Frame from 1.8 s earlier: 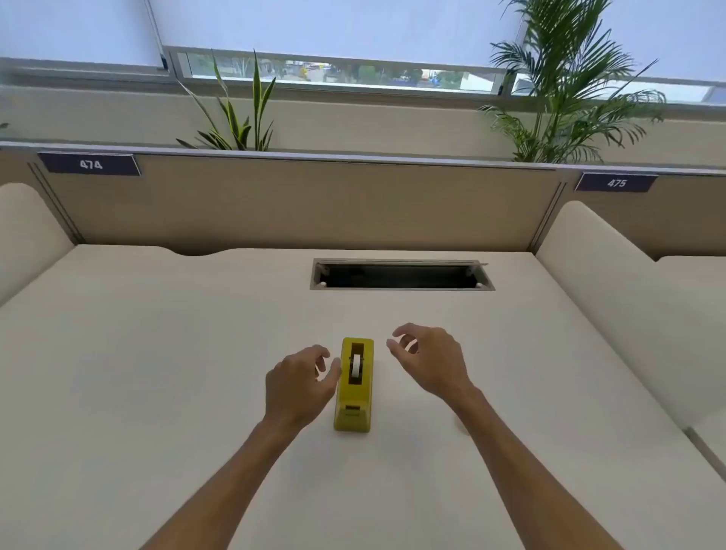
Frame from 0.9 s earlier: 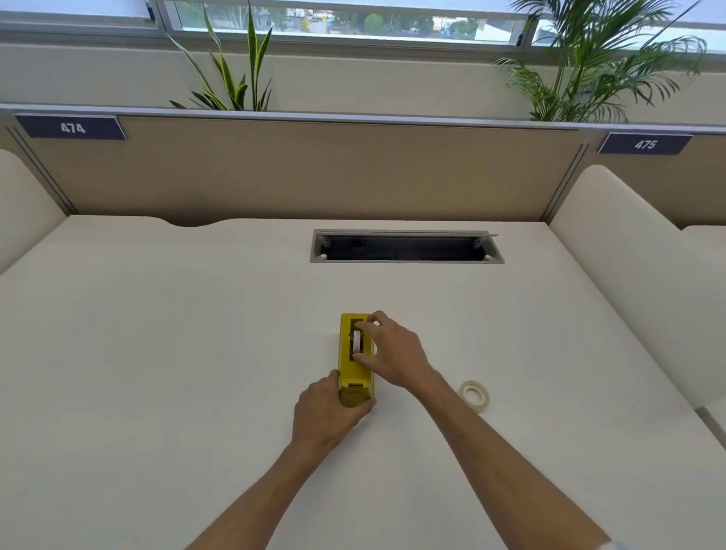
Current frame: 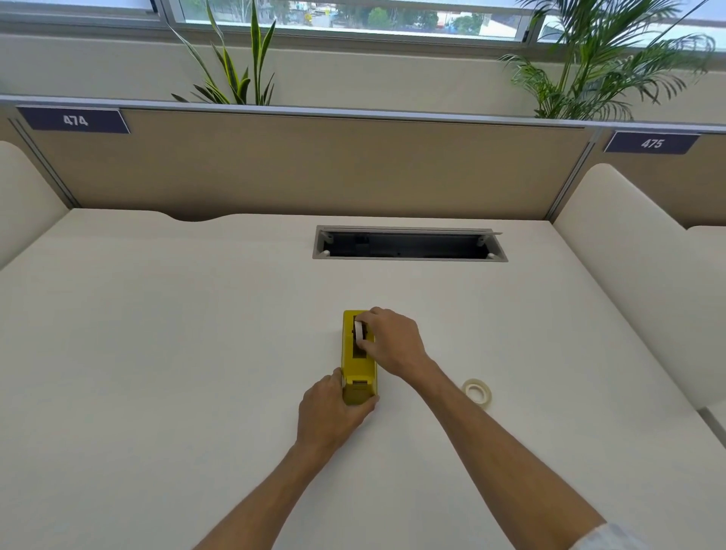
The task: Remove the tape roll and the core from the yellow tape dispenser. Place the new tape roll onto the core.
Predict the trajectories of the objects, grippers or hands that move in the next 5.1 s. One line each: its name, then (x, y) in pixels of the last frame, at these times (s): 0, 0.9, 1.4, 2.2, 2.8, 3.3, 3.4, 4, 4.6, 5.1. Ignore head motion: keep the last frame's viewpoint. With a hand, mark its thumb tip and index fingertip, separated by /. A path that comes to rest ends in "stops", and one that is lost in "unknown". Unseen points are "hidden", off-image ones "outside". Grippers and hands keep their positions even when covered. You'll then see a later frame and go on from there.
thin white tape roll: (358, 332) (359, 335) (366, 346) (372, 352) (401, 349) (420, 370) (417, 371) hidden hidden (420, 375)
black dispenser core: hidden (354, 335) (358, 346) (365, 349) (356, 348) (358, 351) (358, 352) (370, 359) stops
left hand: (381, 392)/(354, 374) (340, 345)/(342, 328) (346, 353)/(354, 337) (360, 356)/(363, 337) (345, 350)/(353, 335) (349, 354)/(357, 338) (348, 355)/(356, 339) (364, 366)/(371, 344) (366, 370)/(372, 349) (361, 373)/(367, 351)
right hand: (356, 336)/(356, 317) (356, 351)/(356, 324) (362, 363)/(361, 333) (367, 366)/(366, 336) (390, 359)/(392, 335) (414, 378)/(416, 358) (413, 379)/(416, 357) (376, 351)/(368, 355) (383, 364)/(384, 344) (455, 395)/(476, 370)

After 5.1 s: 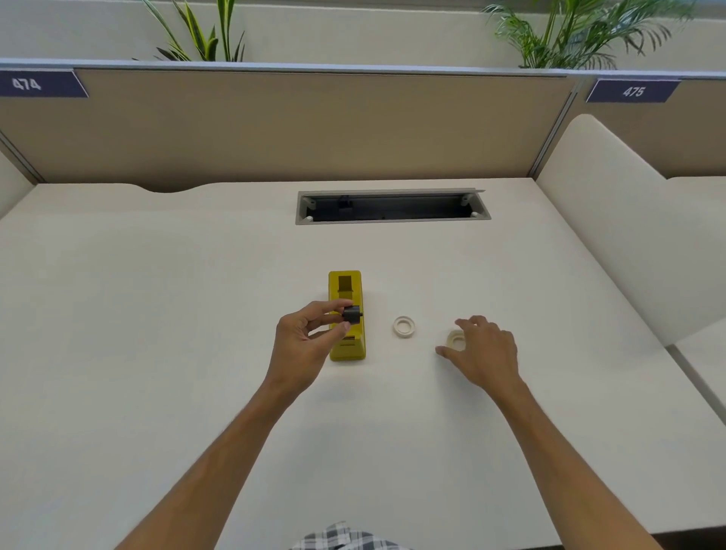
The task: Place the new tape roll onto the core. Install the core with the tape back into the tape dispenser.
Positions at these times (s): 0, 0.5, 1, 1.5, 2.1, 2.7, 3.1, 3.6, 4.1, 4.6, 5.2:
black dispenser core: (352, 314) (354, 318) (365, 321) (364, 322) hidden hidden (346, 295) (345, 286) (342, 284) hidden hidden
cream tape roll: (457, 340) (437, 327) (383, 325) (373, 323) (366, 316) (358, 296) (345, 285) (343, 269) (338, 268) stops
left hand: (346, 326)/(351, 304) (347, 325)/(353, 306) (358, 327)/(364, 308) (360, 331)/(364, 308) (357, 329)/(360, 307) (357, 318)/(354, 291) (354, 314)/(354, 279) (351, 301)/(339, 270) (346, 310)/(329, 278) stops
right hand: (440, 346)/(460, 322) (426, 331)/(436, 314) (378, 333)/(383, 308) (371, 333)/(372, 300) (365, 313)/(370, 302) (354, 301)/(357, 297) (344, 296)/(351, 293) (342, 284)/(353, 289) (339, 285)/(348, 296) (335, 286)/(351, 289) (337, 283)/(347, 283)

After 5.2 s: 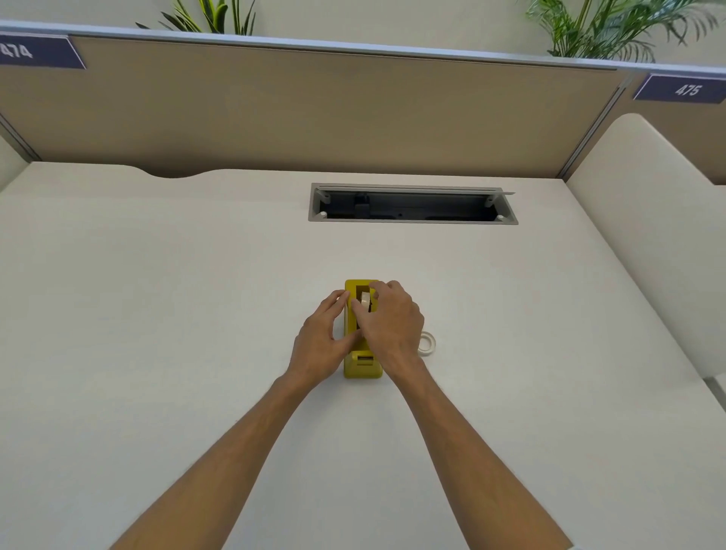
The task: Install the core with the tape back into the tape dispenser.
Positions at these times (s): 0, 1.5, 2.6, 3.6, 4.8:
left hand: (365, 325)/(346, 288) (364, 314)/(357, 283) (369, 315)/(360, 285) (370, 314)/(365, 288) (368, 315)/(368, 292)
right hand: (356, 295)/(366, 295) (367, 306)/(371, 304) stops

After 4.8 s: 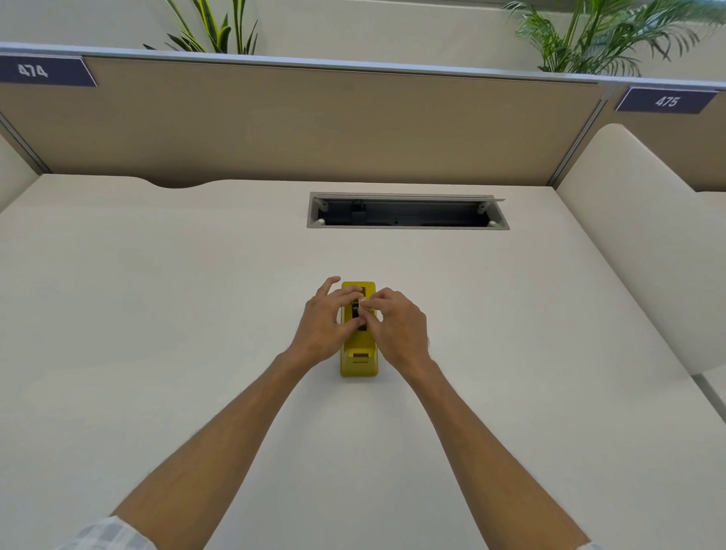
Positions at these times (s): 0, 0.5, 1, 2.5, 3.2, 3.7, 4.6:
right hand: (363, 305)/(361, 304) (365, 303)/(362, 305) (365, 304)/(364, 300) (366, 305)/(367, 305) (368, 306)/(367, 305) (370, 314)/(367, 314) (370, 323)/(369, 323)

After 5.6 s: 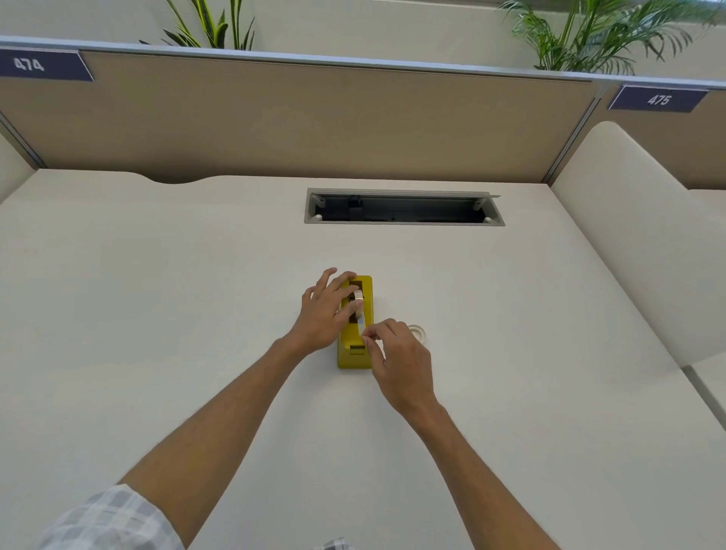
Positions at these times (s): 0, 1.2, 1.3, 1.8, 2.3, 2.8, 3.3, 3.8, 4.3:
left hand: (356, 298)/(357, 290) (364, 325)/(350, 283) (364, 322)/(350, 283) (359, 314)/(350, 283) (342, 322)/(351, 286) (360, 312)/(355, 285) stops
right hand: (369, 337)/(367, 338) (364, 351)/(362, 349) (364, 353)/(362, 350) (362, 357)/(364, 352) (366, 351)/(366, 349) (375, 307)/(373, 306) (375, 304)/(375, 301) (373, 294)/(373, 293) (365, 277)/(365, 276)

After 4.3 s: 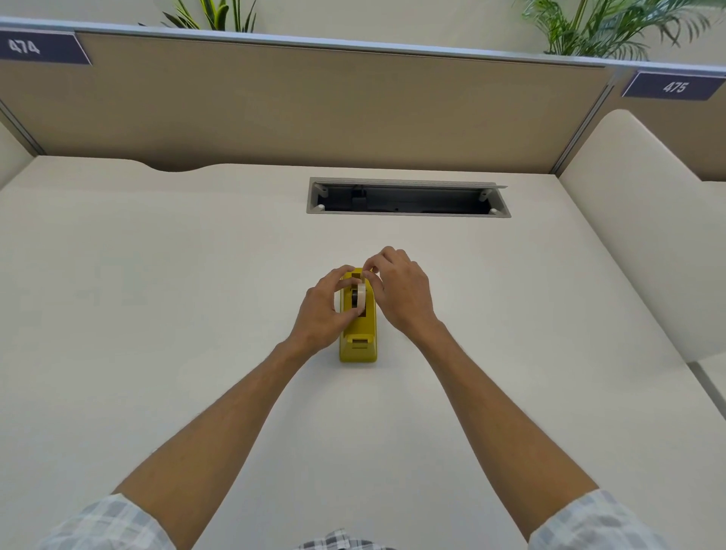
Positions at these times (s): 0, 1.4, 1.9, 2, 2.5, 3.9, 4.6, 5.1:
left hand: (363, 310)/(352, 269) (364, 299)/(349, 263) (366, 304)/(349, 265) (365, 305)/(348, 267) (364, 302)/(350, 269) (348, 307)/(349, 282) (364, 303)/(357, 275) (355, 309)/(361, 283)
right hand: (368, 269)/(368, 268) (362, 275)/(365, 266) (362, 272)/(365, 269) (363, 273)/(365, 271) (366, 273)/(367, 272) (354, 304)/(356, 282) (359, 295)/(360, 276) (350, 306)/(360, 286)

